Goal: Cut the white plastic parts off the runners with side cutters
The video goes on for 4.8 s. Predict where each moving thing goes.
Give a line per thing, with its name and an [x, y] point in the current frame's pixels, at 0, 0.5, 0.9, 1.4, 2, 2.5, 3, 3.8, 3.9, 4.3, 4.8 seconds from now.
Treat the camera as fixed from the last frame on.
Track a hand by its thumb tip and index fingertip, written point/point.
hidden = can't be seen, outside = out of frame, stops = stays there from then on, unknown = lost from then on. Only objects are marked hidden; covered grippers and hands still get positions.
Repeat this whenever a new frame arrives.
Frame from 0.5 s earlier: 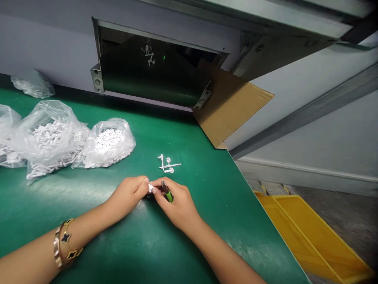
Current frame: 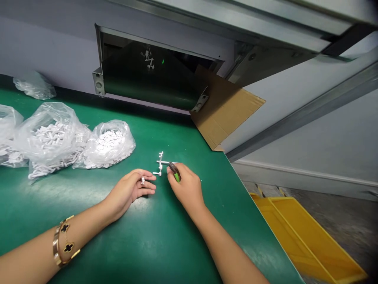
green-handled side cutters: [175, 172] [163, 181] [156, 188] [158, 195] [160, 186] [159, 195] [160, 194] [158, 191] [159, 191] [154, 203] [178, 193]
white plastic runner: [161, 163] [154, 166] [150, 167] [148, 162] [145, 156] [157, 166] [157, 166] [157, 170] [154, 174] [146, 183] [153, 196]
round white plastic part: hidden hidden hidden hidden [139, 170] [147, 180] [147, 179] [146, 181] [145, 180] [125, 167] hidden
round white plastic part: hidden hidden hidden hidden [151, 172] [158, 186] [157, 185] [158, 182] [157, 181] [153, 180] [148, 178]
left hand: [145, 175]/[151, 176] [150, 177]/[147, 185] [151, 178]/[150, 187] [152, 177]/[154, 178] [139, 163]/[139, 176] [146, 172]/[144, 185] [147, 170]/[145, 184] [147, 172]/[144, 185] [146, 172]/[142, 185] [127, 157]/[126, 171] [145, 171]/[143, 183]
right hand: [171, 170]/[168, 171] [158, 177]/[152, 174] [158, 182]/[149, 171] [158, 190]/[150, 171] [157, 189]/[160, 187] [156, 194]/[158, 191] [159, 191]/[160, 192] [160, 193]/[159, 193] [161, 196]/[159, 196] [148, 200]/[140, 187] [165, 197]/[169, 203]

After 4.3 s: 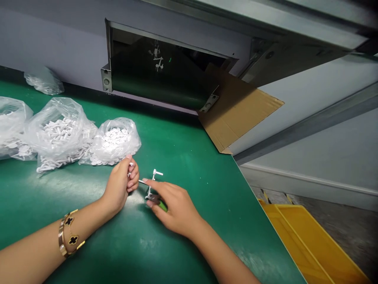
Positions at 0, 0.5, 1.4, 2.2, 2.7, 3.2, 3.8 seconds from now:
green-handled side cutters: [158, 204] [185, 195] [159, 200] [156, 192] [184, 184] [171, 196] [155, 203]
white plastic runner: [151, 183] [159, 196] [145, 210] [146, 203] [156, 197] [156, 202] [154, 182]
round white plastic part: [158, 180] [154, 178] [150, 186] [147, 179] [145, 175] hidden hidden
left hand: [133, 156]/[131, 169] [150, 170]/[148, 182] [146, 176]/[146, 192] [146, 174]/[145, 189] [141, 166]/[141, 179] [126, 151]/[124, 162] [40, 115]/[51, 112]
right hand: [152, 200]/[145, 187] [171, 198]/[175, 204] [155, 200]/[160, 197] [157, 201]/[158, 199] [175, 181]/[171, 179] [159, 196]/[156, 191] [157, 203]/[153, 207]

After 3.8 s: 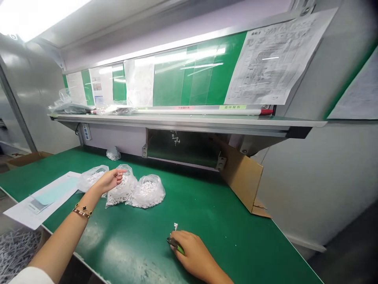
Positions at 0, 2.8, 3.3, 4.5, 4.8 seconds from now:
green-handled side cutters: [176, 246] [171, 247] [194, 232] [185, 230] [190, 228]
left hand: [123, 174]/[126, 173] [89, 227]/[94, 225] [179, 235]/[181, 239] [176, 239]/[180, 245] [179, 241]/[179, 245]
right hand: [177, 246]/[174, 250] [162, 245]/[163, 248] [187, 231]/[185, 234] [188, 233]/[187, 236] [188, 231]/[190, 235]

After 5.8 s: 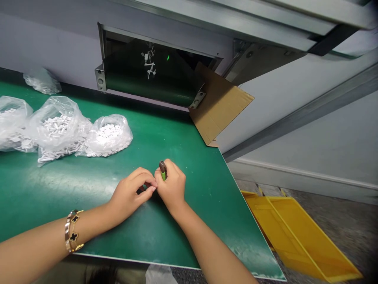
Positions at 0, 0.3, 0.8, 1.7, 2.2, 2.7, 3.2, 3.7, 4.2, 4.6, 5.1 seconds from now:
green-handled side cutters: [163, 170] [163, 171] [162, 171] [153, 167] [157, 166] [154, 167] [157, 166] [152, 167] [162, 167] [156, 168] [162, 166]
left hand: [151, 187]/[155, 187] [152, 186]/[157, 185] [152, 186]/[156, 186] [148, 179]/[146, 182] [148, 179]/[148, 179] [147, 180]/[146, 183] [149, 180]/[148, 181] [147, 183]/[147, 187] [150, 180]/[152, 178] [147, 179]/[146, 183] [149, 180]/[149, 182]
right hand: [162, 170]/[165, 177] [162, 169]/[163, 177] [162, 169]/[163, 176] [156, 166]/[158, 170] [162, 167]/[160, 169] [157, 167]/[157, 169] [161, 167]/[159, 168] [156, 166]/[156, 170] [160, 168]/[163, 173] [159, 169]/[158, 172] [162, 168]/[163, 172]

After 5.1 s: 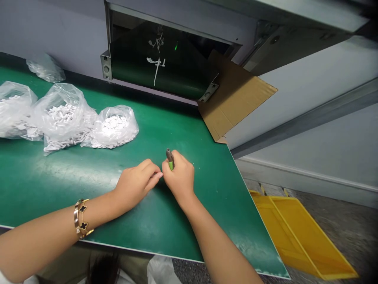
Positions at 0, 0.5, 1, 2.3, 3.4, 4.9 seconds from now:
right hand: [170, 163]/[171, 166] [165, 163]/[165, 167] [164, 163]/[164, 167] [161, 166]/[164, 170] [167, 163]/[168, 170] [168, 162]/[169, 169]

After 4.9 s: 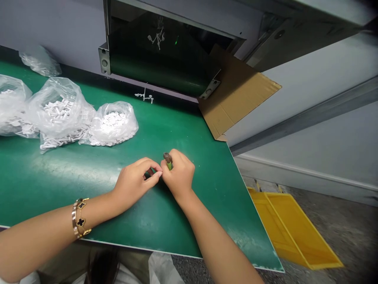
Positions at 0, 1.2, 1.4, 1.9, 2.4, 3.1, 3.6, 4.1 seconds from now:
right hand: [168, 160]/[169, 167] [167, 160]/[166, 165] [164, 160]/[165, 166] [165, 162]/[169, 165] [161, 162]/[164, 167] stops

